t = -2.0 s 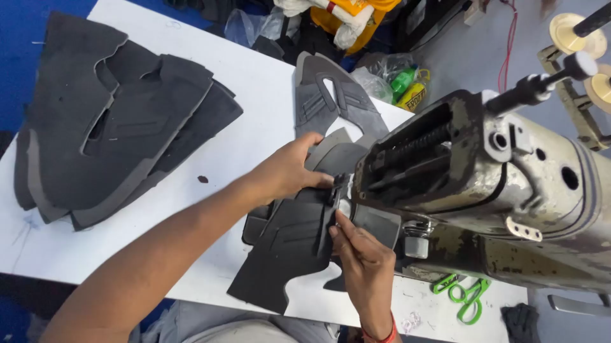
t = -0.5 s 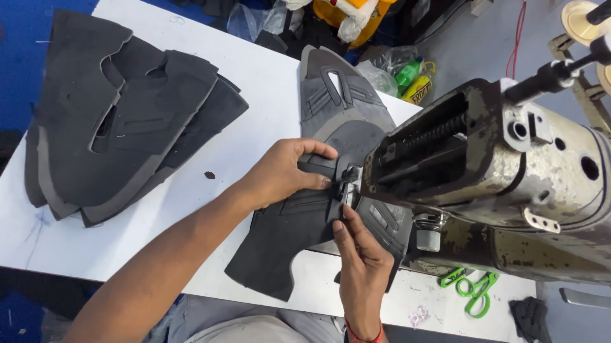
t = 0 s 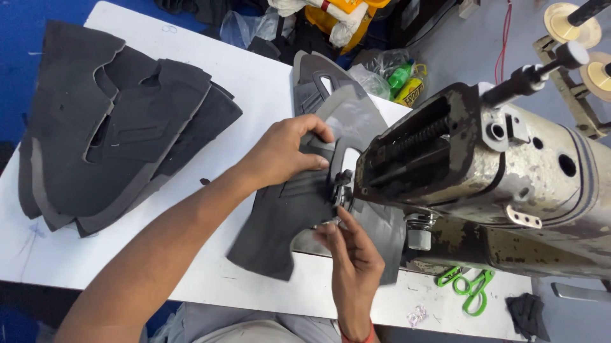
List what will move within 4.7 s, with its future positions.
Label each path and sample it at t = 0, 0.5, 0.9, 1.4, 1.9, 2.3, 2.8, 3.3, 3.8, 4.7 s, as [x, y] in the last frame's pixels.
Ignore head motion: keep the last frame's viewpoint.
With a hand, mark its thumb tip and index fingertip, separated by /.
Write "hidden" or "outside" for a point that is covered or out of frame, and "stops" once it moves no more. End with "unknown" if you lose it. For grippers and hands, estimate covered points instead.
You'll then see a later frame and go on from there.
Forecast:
dark grey shoe upper with stitched trim: [329, 186] [309, 214] [305, 235] [311, 239] [313, 236] [314, 227] [315, 222] [320, 207] [302, 188] [292, 212]
left hand: [326, 165]/[327, 140] [277, 297]/[287, 288] [324, 212]/[313, 204] [326, 222]/[319, 198] [326, 218]/[328, 175] [330, 210]/[327, 164] [312, 217]/[311, 220] [314, 204]/[314, 203] [323, 208]/[314, 204] [318, 205]/[314, 200]
right hand: [334, 230]/[340, 208] [377, 255]/[411, 234] [391, 223]/[406, 209] [326, 254]/[356, 219] [333, 231]/[359, 202] [316, 249]/[352, 205] [320, 247]/[356, 210] [334, 222]/[357, 193] [377, 212]/[358, 196] [335, 238]/[349, 213]

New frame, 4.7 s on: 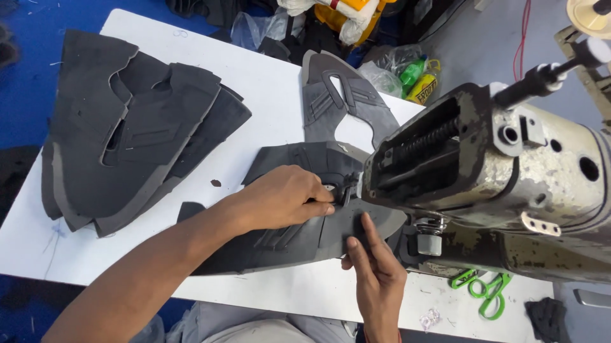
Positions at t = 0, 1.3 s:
dark grey shoe upper with stitched trim: [305, 217] [330, 199]
left hand: [332, 211]/[328, 206] [331, 240]/[336, 196]
right hand: [350, 243]/[364, 217] [370, 249]/[385, 221]

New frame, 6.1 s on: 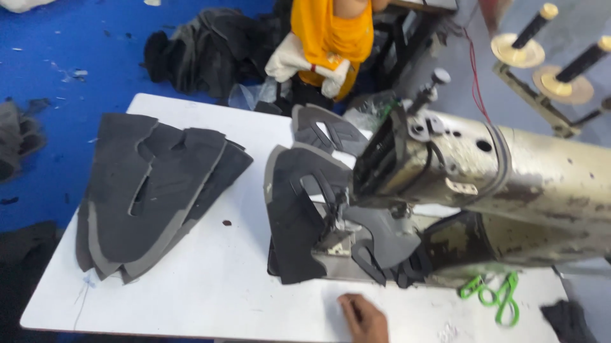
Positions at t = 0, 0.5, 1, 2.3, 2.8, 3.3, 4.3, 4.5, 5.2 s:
dark grey shoe upper: [146, 186] [146, 186] [146, 186] [159, 171] [114, 182] [228, 294] [327, 226] [323, 233] [320, 242]
black U-shaped trim piece: hidden hidden hidden hidden [284, 320] hidden hidden [421, 260] [332, 263]
right hand: [344, 302]/[346, 299] [397, 237]/[399, 229] [396, 241]/[399, 229] unknown

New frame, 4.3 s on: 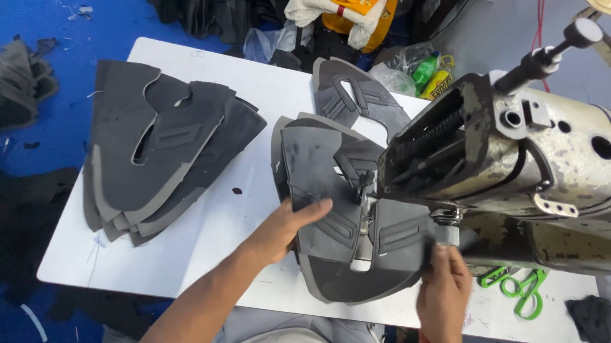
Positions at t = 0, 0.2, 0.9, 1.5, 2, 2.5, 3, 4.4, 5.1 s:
dark grey shoe upper: [355, 214] [352, 227] [347, 234] [351, 230] [351, 228] [351, 228] [350, 225] [341, 217] [350, 220]
black U-shaped trim piece: hidden [463, 262] [361, 262] [363, 263] [363, 260] [362, 259] [362, 254] [347, 240] [365, 260]
left hand: [326, 214]/[334, 210] [334, 279]/[347, 254] [333, 273]/[339, 261] [342, 277]/[343, 261] [342, 275]/[342, 259] [343, 269]/[344, 253] [343, 263]/[342, 251] [343, 255]/[348, 246] [348, 261]/[352, 239]
right hand: [439, 250]/[432, 250] [443, 284]/[450, 263] [359, 292]/[354, 261] [402, 284]/[411, 276] [376, 285]/[389, 276] [375, 282]/[387, 272] [412, 275]/[427, 271] [352, 229]/[354, 218] [388, 160]/[385, 151]

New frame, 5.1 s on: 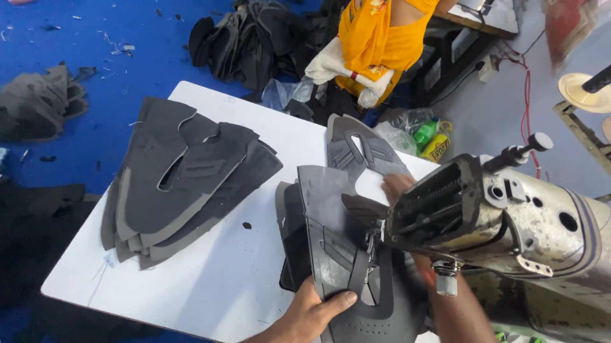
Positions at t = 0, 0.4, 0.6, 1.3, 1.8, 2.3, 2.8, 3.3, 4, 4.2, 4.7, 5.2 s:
dark grey shoe upper with stitched trim: [291, 227] [293, 214] [352, 114] [342, 133] stops
dark grey shoe upper: [355, 255] [353, 252] [354, 253] [349, 247] [350, 238] [352, 230] [355, 226] [359, 235] [350, 235] [353, 235] [359, 250] [359, 250]
black U-shaped trim piece: [368, 295] [365, 292] [365, 290] [357, 273] [360, 261] [362, 246] [364, 238] [366, 236] [361, 232] [364, 235] [363, 246] [367, 253]
left hand: [352, 295]/[356, 274] [354, 293]/[354, 268] [356, 291]/[353, 264] [350, 282]/[352, 269] [353, 266]/[357, 256] [363, 247]/[359, 239] [355, 247]/[330, 214] [369, 217]/[385, 207] [350, 268]/[346, 246] [358, 261]/[356, 251] [359, 241]/[352, 223] [368, 219]/[371, 191]
right hand: [392, 204]/[389, 195] [347, 174]/[352, 167] [373, 102]/[399, 88] [383, 278]/[367, 250] [386, 272]/[365, 246] [374, 266]/[381, 249] [379, 262]/[381, 249] [377, 256]/[384, 248] [377, 265]/[377, 247] [376, 264]/[375, 245] [378, 262]/[378, 242] [375, 267]/[379, 245]

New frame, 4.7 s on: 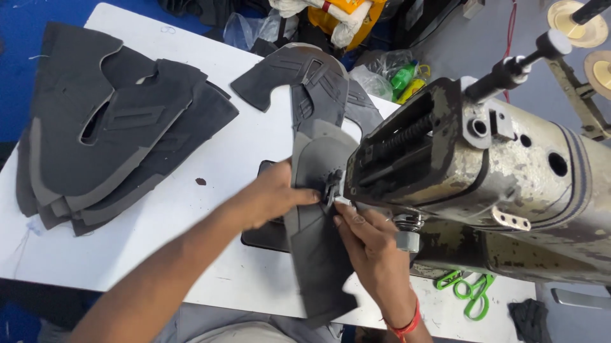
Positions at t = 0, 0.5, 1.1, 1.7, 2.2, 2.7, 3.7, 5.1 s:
dark grey shoe upper: [320, 210] [320, 209] [310, 227] [309, 216] [311, 205] [310, 196] [305, 243] [311, 222]
black U-shaped trim piece: [325, 205] [329, 212] [320, 214] [321, 204] [324, 186] [318, 171] [305, 238] [317, 196]
left hand: [320, 199]/[315, 181] [332, 176]/[336, 144] [322, 211]/[318, 172] [317, 204]/[320, 162] [316, 182]/[325, 159] [296, 180]/[294, 159] [324, 209]/[319, 199] [320, 207]/[313, 163]
right hand: [338, 222]/[339, 201] [336, 227]/[341, 204] [324, 239]/[333, 216] [325, 234]/[333, 214] [329, 229]/[335, 210] [343, 240]/[352, 215] [333, 252]/[362, 216] [313, 244]/[347, 207]

